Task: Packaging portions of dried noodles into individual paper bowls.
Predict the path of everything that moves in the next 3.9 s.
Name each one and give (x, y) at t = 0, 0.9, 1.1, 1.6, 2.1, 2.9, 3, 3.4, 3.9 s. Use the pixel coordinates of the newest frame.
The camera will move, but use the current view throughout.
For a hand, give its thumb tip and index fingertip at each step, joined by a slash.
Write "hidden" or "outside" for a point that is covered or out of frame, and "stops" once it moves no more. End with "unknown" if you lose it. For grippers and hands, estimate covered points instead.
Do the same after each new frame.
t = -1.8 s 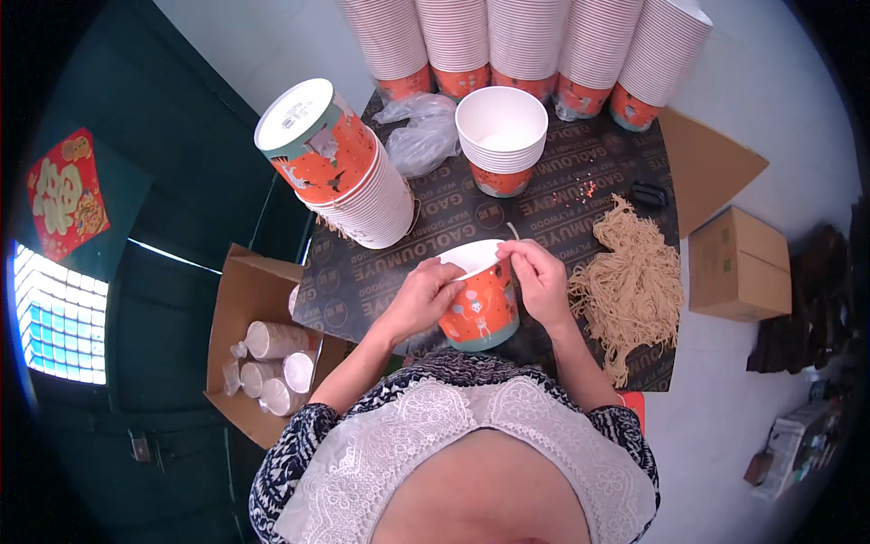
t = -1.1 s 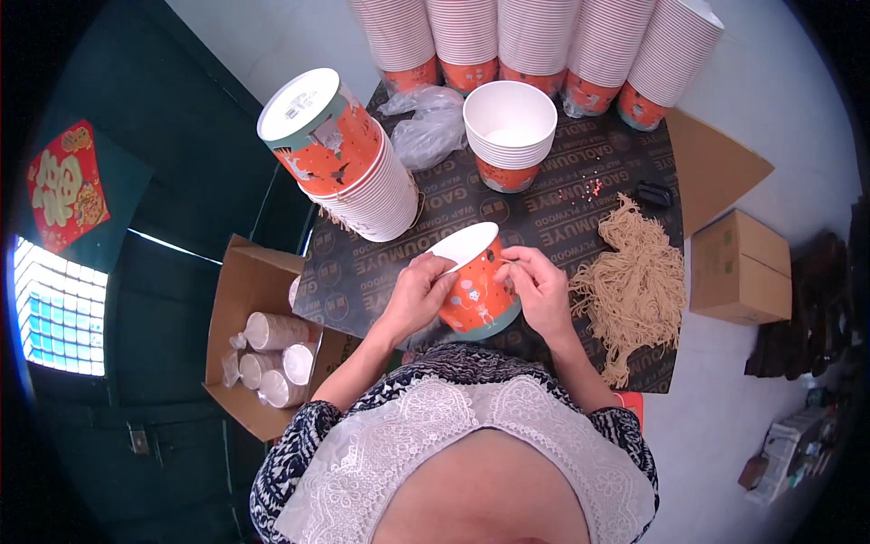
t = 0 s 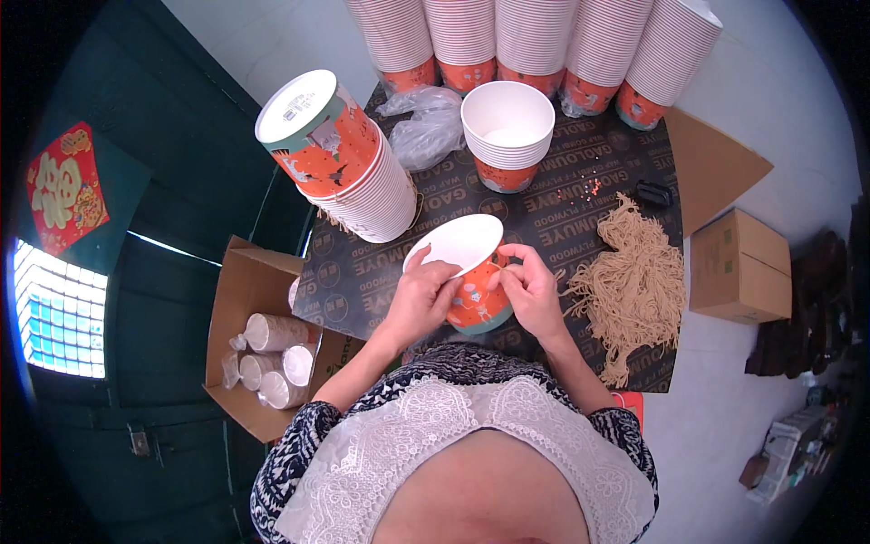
orange patterned paper bowl: (465, 272) (448, 255) (447, 259) (448, 261) (450, 263) (439, 270) (439, 270) (440, 265) (427, 262)
piece of tan twine: (498, 267) (490, 277) (492, 274) (492, 275) (497, 278) (491, 286) (491, 290) (492, 283) (485, 273)
left hand: (456, 282)/(458, 278) (470, 281)/(472, 271) (484, 281)/(487, 275) (486, 280)/(486, 281) (490, 279)/(490, 281) (483, 292)/(482, 274) (487, 298)/(483, 277) (483, 296)/(485, 273) (470, 287)/(472, 266)
right hand: (504, 271)/(503, 253) (493, 269)/(502, 264) (488, 267)/(501, 263) (488, 272)/(501, 268) (488, 270)/(502, 266) (493, 271)/(489, 271) (494, 273)/(488, 273) (493, 281)/(493, 278) (498, 273)/(494, 268)

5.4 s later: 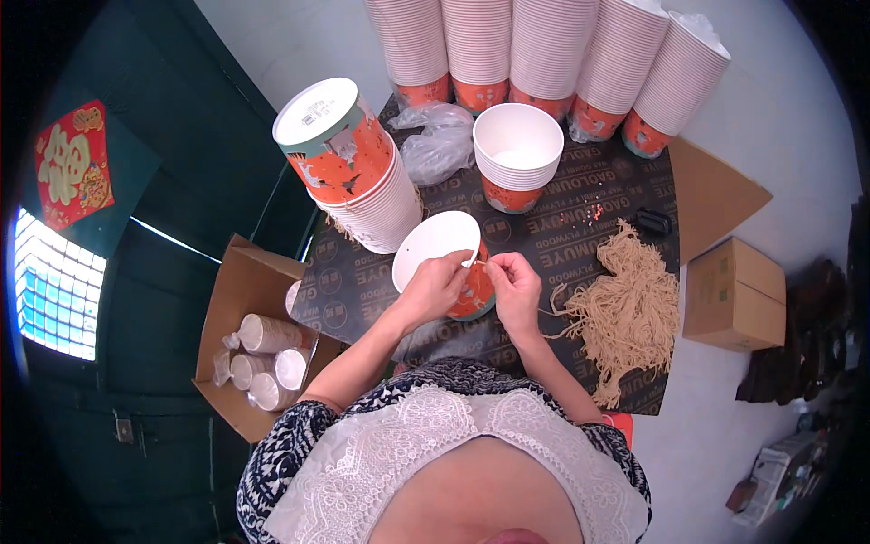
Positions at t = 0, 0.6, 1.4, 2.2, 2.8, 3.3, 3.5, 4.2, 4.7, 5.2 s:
orange patterned paper bowl: (446, 265) (444, 263) (448, 265) (441, 275) (441, 274) (443, 281) (448, 285) (446, 294) (449, 302) (425, 306)
piece of tan twine: (481, 262) (480, 267) (490, 272) (486, 285) (488, 283) (486, 285) (485, 291) (485, 294) (478, 307) (475, 309)
left hand: (462, 270)/(470, 256) (463, 273)/(471, 257) (479, 276)/(482, 274) (472, 280)/(478, 284) (469, 283)/(475, 281) (482, 290)/(480, 297) (472, 283)/(475, 291) (480, 305)/(484, 298) (465, 310)/(461, 311) (453, 314)/(452, 314)
right hand: (488, 264)/(489, 264) (486, 266)/(488, 266) (491, 271)/(492, 272) (489, 281)/(490, 285) (495, 282)/(488, 285) (490, 284)/(489, 282) (488, 286)/(492, 283) (488, 286)/(493, 284) (487, 290)/(491, 286) (491, 292)/(495, 289)

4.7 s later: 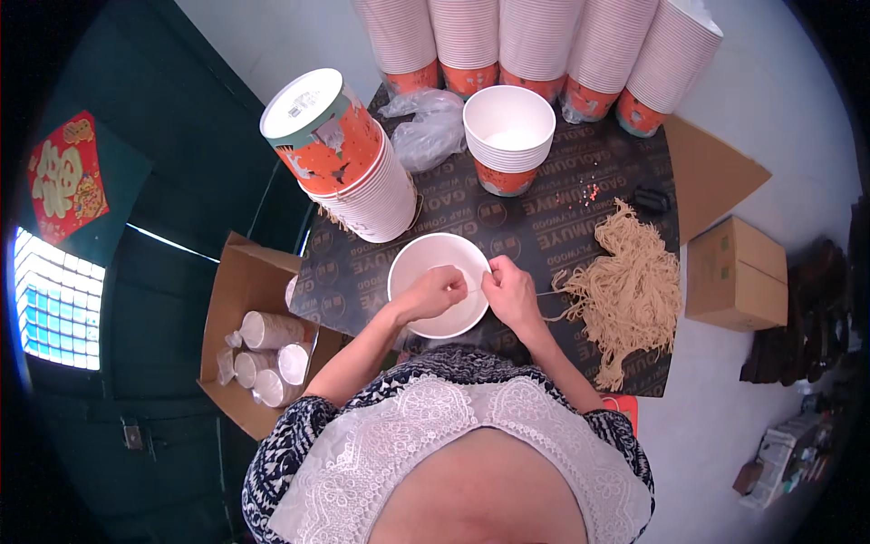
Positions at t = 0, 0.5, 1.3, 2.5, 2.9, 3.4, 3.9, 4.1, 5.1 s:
orange patterned paper bowl: (439, 284) (416, 290) (440, 282) stops
piece of tan twine: (476, 291) (472, 293) (492, 275) (539, 297) (528, 299) (466, 269) (479, 267) (484, 268) (492, 257)
left hand: (463, 294)/(459, 295) (451, 299)/(450, 299) (473, 257)/(480, 268) (464, 294)/(471, 293) (454, 310)/(459, 303) (454, 289)/(465, 283) (477, 290)/(482, 286) (484, 298)/(487, 292) (485, 292)/(482, 294)
right hand: (484, 273)/(489, 269) (489, 275)/(493, 272) (497, 282)/(500, 282) (470, 303)/(462, 296) (441, 311)/(426, 293) (472, 265)/(458, 256) (482, 261)/(468, 254) (485, 256)/(471, 248) (513, 275)/(494, 268)

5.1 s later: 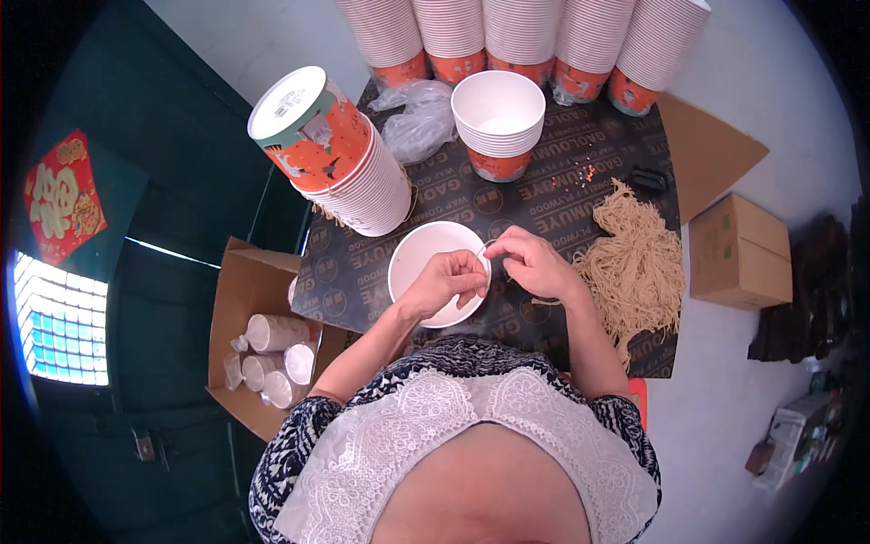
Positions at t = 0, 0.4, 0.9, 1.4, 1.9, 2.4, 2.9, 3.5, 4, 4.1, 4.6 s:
piece of tan twine: (489, 245) (485, 261) (483, 257) (487, 266) (474, 263) (477, 260) (478, 264) stops
left hand: (484, 280)/(481, 282) (482, 277)/(479, 279) (480, 272)/(477, 272) (484, 278)/(479, 275) (471, 270)/(467, 265) (468, 270)/(467, 268) (470, 270)/(470, 271) (458, 263)/(459, 266) stops
right hand: (512, 262)/(493, 255) (497, 274)/(488, 265) (493, 273)/(494, 271) (494, 266)/(485, 258) (488, 270)/(480, 263) (487, 267)/(479, 256) (485, 269)/(486, 268) (492, 278)/(494, 281) (490, 276)/(486, 275) (491, 277)/(487, 271) (488, 272)/(488, 267)

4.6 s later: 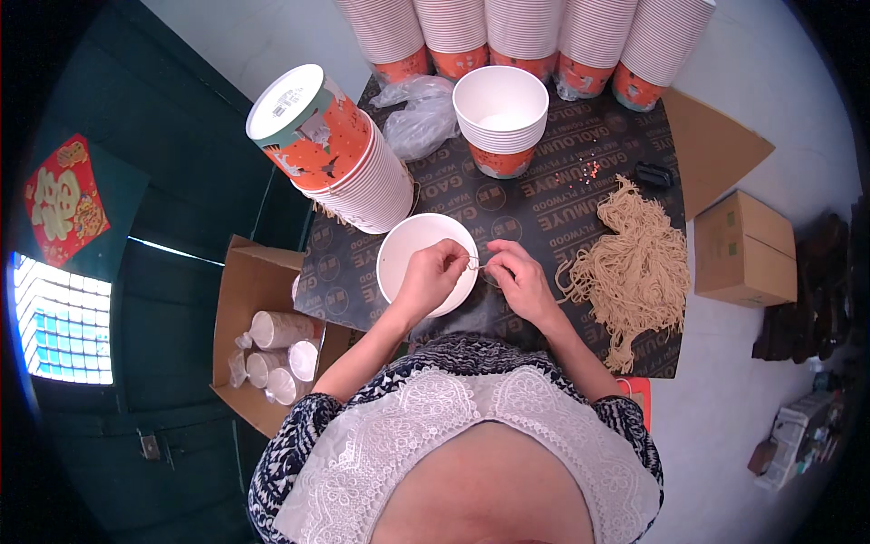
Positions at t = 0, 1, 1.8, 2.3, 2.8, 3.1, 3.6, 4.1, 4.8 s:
piece of tan twine: (477, 267) (472, 273) (471, 271) (471, 272) (472, 269) (472, 270) (464, 268) (473, 271) (500, 272)
left hand: (464, 260)/(465, 261) (464, 266)/(463, 266) (460, 267)/(457, 266) (453, 281)/(450, 281) (464, 283)/(462, 281) (466, 272)/(464, 271) (451, 260)/(451, 252) (467, 276)/(464, 269) (458, 281)/(456, 282)
right hand: (491, 270)/(491, 265) (478, 276)/(477, 270) (478, 269)/(474, 274) (481, 267)/(478, 270) (477, 272)/(477, 267) (476, 277)/(474, 269) (474, 275)/(470, 276) (477, 272)/(474, 275) (538, 264)/(541, 265)

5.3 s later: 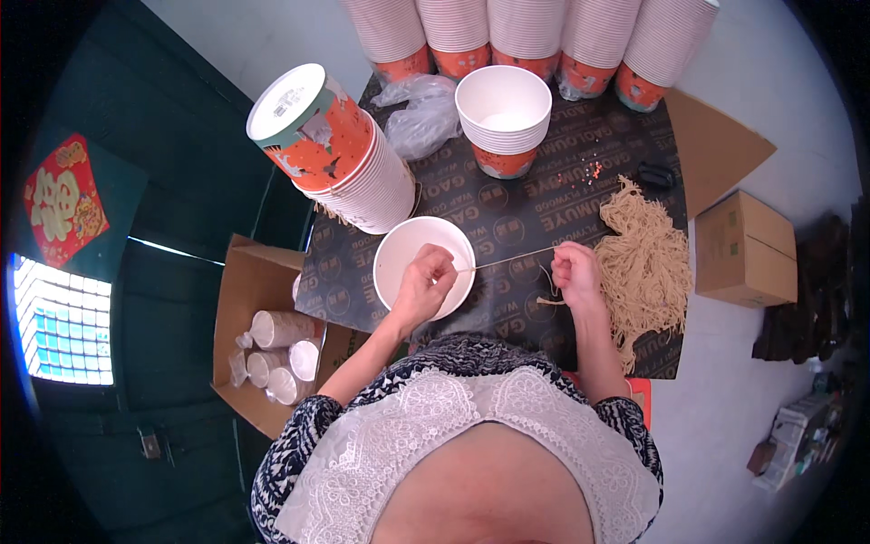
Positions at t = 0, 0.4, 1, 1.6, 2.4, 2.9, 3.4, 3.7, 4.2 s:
orange patterned paper bowl: (424, 268) (407, 263) (445, 236) (446, 236) (446, 236) (449, 241) (455, 261) stops
piece of tan twine: (508, 260) (505, 259) (510, 203) (512, 217) (470, 281) (517, 227) (483, 260) stops
left hand: (449, 276)/(447, 277) (367, 270)/(394, 254) (456, 301)/(463, 262) (501, 289)/(504, 293) (452, 282)/(451, 278) (431, 276)/(434, 271) (451, 266)/(448, 273) (456, 267)/(452, 274) (460, 269)/(453, 275)
right hand: (558, 250)/(563, 258) (565, 234)/(561, 244) (573, 226)/(551, 208) (556, 225)/(528, 217) (486, 284)/(488, 280) (535, 235)/(536, 231) (492, 269)/(498, 266) stops

